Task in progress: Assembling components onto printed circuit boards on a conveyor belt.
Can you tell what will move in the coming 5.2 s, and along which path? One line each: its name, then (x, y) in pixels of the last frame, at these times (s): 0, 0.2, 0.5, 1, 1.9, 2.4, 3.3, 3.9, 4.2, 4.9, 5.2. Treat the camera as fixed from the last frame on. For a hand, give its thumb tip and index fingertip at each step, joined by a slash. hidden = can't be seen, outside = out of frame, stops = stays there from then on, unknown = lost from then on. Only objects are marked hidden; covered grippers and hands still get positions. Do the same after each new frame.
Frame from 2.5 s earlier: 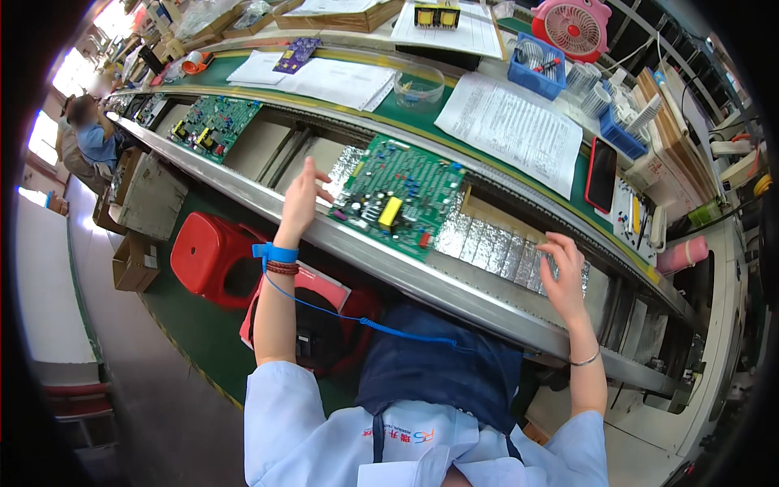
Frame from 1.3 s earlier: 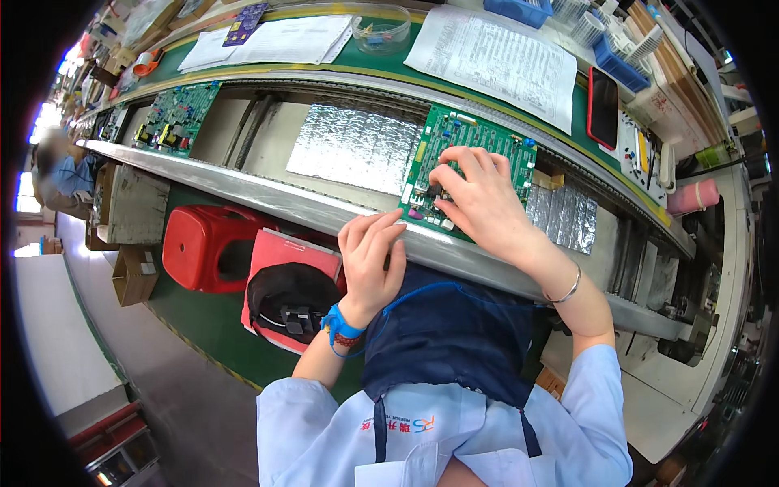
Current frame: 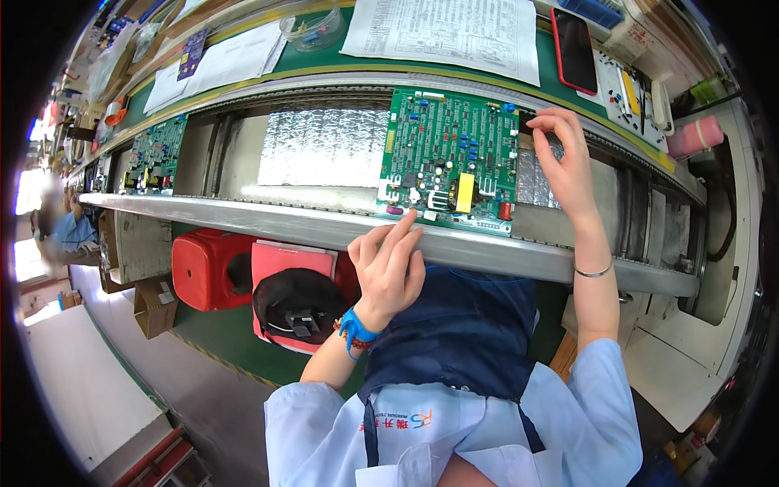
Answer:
green circuit board with yellow transformer: (450, 158) (452, 158) (456, 161) (461, 161) (471, 162) (476, 164) (482, 163) (478, 160) stops
left hand: (413, 252)/(418, 230) (421, 256)/(429, 236) (426, 252)/(435, 230) (458, 262)/(466, 242) (509, 265)/(518, 234) (524, 274)/(530, 244) (483, 261)/(498, 238) (489, 253)/(500, 233) (425, 233)/(438, 203) (389, 190)/(405, 158) (350, 66)/(365, 38)
right hand: (538, 133)/(534, 127) (537, 133)/(532, 126) (535, 134)/(531, 124) (534, 129)/(530, 121) (536, 123)/(534, 115) (539, 122)/(538, 112) (537, 197)/(550, 153) (537, 210)/(528, 191) (546, 207)/(541, 184) (564, 199)/(560, 180) (571, 197)/(567, 179)

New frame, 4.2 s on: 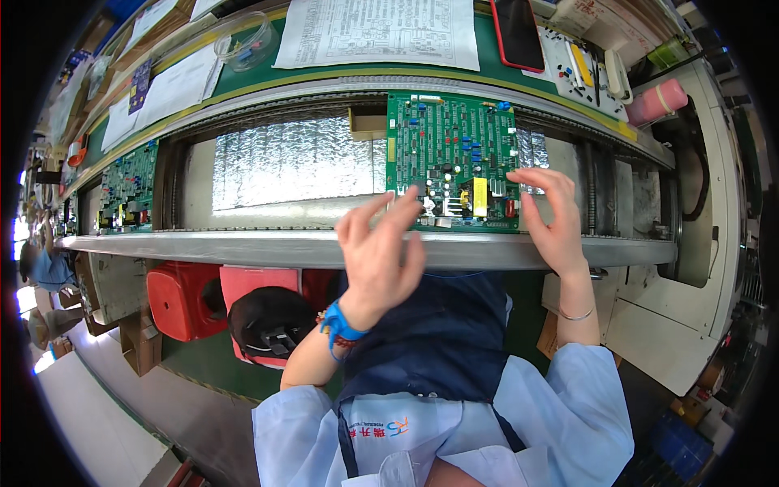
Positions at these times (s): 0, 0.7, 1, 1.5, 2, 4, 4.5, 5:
left hand: (409, 237)/(420, 208) (369, 199)/(383, 167) (325, 81)/(339, 51) (317, 66)/(328, 60) (319, 70)/(330, 65) unknown
right hand: (523, 197)/(516, 176) (539, 187)/(534, 170) (545, 185)/(539, 167) (547, 178)/(545, 161) (516, 140)/(514, 126) (530, 135)/(526, 154) (537, 124)/(532, 135) (467, 137)/(471, 131)

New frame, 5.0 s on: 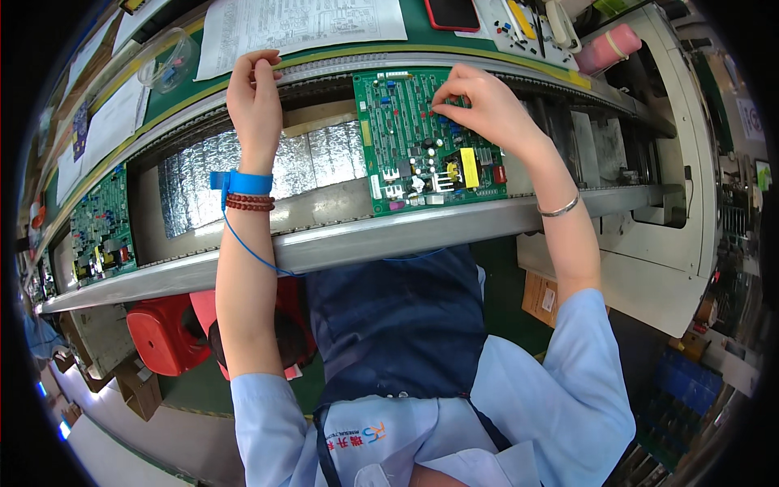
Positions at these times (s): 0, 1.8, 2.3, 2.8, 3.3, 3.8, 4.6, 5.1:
green circuit board with yellow transformer: (430, 138) (464, 145) (505, 151) stops
left hand: (263, 61)/(278, 54) (260, 52)/(274, 44) (261, 51)/(276, 42) stops
right hand: (441, 109)/(443, 103) (455, 98)/(456, 93) (449, 104)/(450, 98) (457, 103)/(459, 97) (464, 103)/(462, 96) (484, 105)/(486, 98) (485, 101)/(486, 95) (498, 98)/(503, 95)

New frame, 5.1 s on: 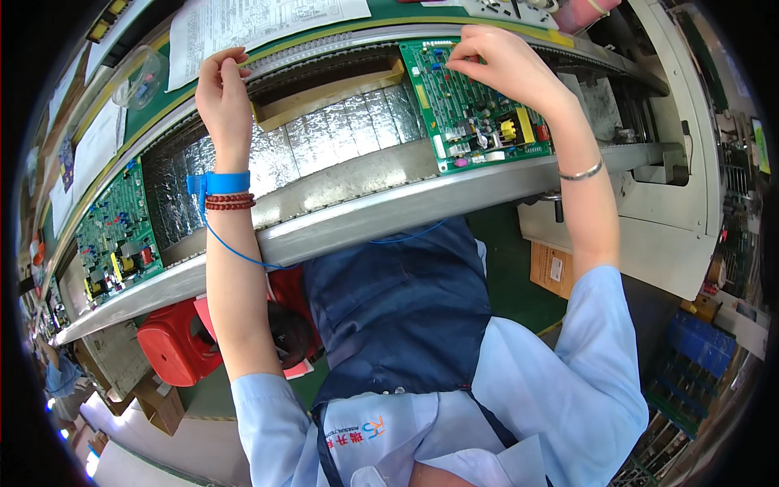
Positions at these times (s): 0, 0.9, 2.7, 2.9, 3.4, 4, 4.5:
green circuit board with yellow transformer: (477, 103) (513, 94) (625, 105) (627, 106) (634, 99) (652, 105) (676, 108)
green circuit board with yellow transformer: (127, 225) (127, 225) (127, 225) (127, 225) (127, 225) (127, 225) (136, 213)
left hand: (230, 61)/(243, 51) (225, 72)/(238, 65) (219, 77)/(231, 70) (211, 72)/(221, 65) (91, 267)/(94, 247) (111, 300)/(108, 290) (142, 275)/(127, 259)
right hand: (453, 68)/(460, 65) (431, 142)/(442, 133) (580, 119)/(591, 110) (586, 118)/(597, 107) (602, 112)/(613, 105) (611, 84)/(617, 73) (517, 22)/outside

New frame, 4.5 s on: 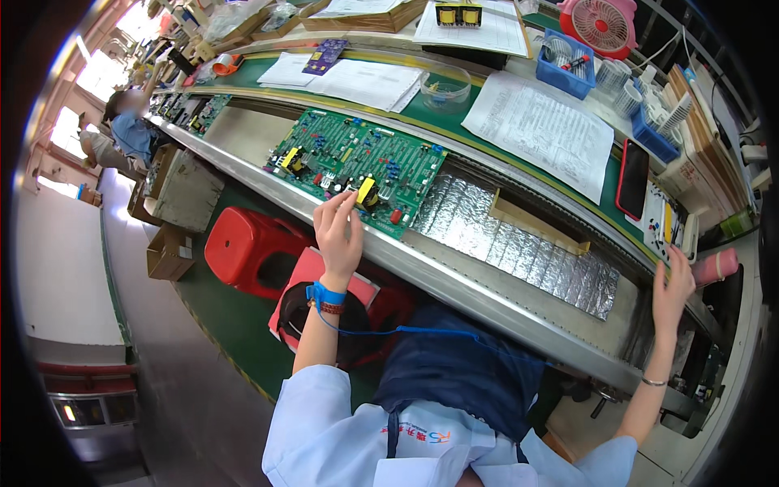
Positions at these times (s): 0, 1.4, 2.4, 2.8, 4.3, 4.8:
green circuit board with yellow transformer: (392, 178) (480, 218) (480, 221) (483, 226) (499, 236) (506, 237)
left hand: (351, 211)/(353, 192) (473, 273)/(479, 252) (428, 287)/(435, 271) (431, 289)/(437, 273) (463, 311)/(478, 295) (492, 328)/(508, 306)
right hand: (664, 266)/(672, 248) (578, 216)/(582, 214) (457, 244)/(459, 232) (505, 236)/(508, 225) (555, 231)/(556, 226) (556, 227)/(557, 221)

